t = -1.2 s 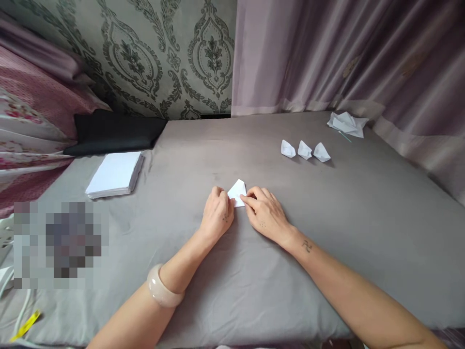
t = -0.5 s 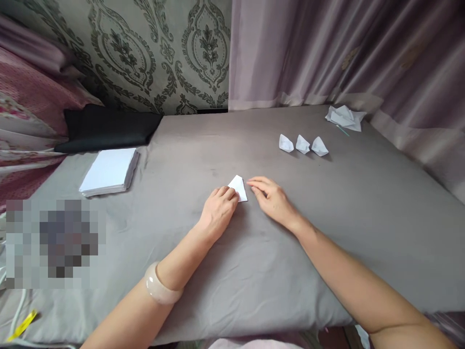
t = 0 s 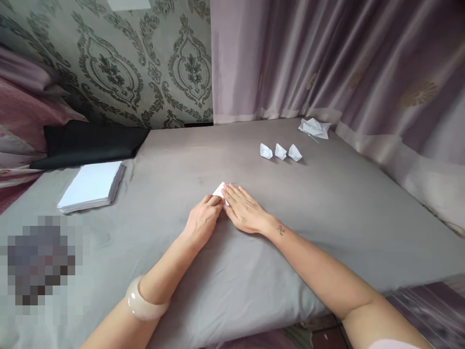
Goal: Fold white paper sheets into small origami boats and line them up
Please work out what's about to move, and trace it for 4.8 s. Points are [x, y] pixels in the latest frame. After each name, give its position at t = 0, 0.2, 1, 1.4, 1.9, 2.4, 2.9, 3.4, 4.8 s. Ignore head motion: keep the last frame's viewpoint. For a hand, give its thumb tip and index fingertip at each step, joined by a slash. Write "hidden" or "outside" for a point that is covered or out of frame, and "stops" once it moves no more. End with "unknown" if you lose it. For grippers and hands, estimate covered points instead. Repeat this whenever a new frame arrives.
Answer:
left hand: [217, 210]/[226, 206] [214, 210]/[228, 203] [215, 210]/[221, 207] [214, 208]/[217, 206] [202, 199]/[212, 196] [218, 195]/[217, 187] [218, 195]/[216, 189] [212, 193]/[215, 191] [213, 193]/[218, 188]
right hand: [225, 208]/[222, 191] [225, 216]/[224, 195] [226, 219]/[224, 202] [221, 214]/[220, 200] [223, 202]/[224, 206] [226, 196]/[224, 183] [227, 196]/[223, 184] [228, 194]/[224, 189] [227, 194]/[221, 186]

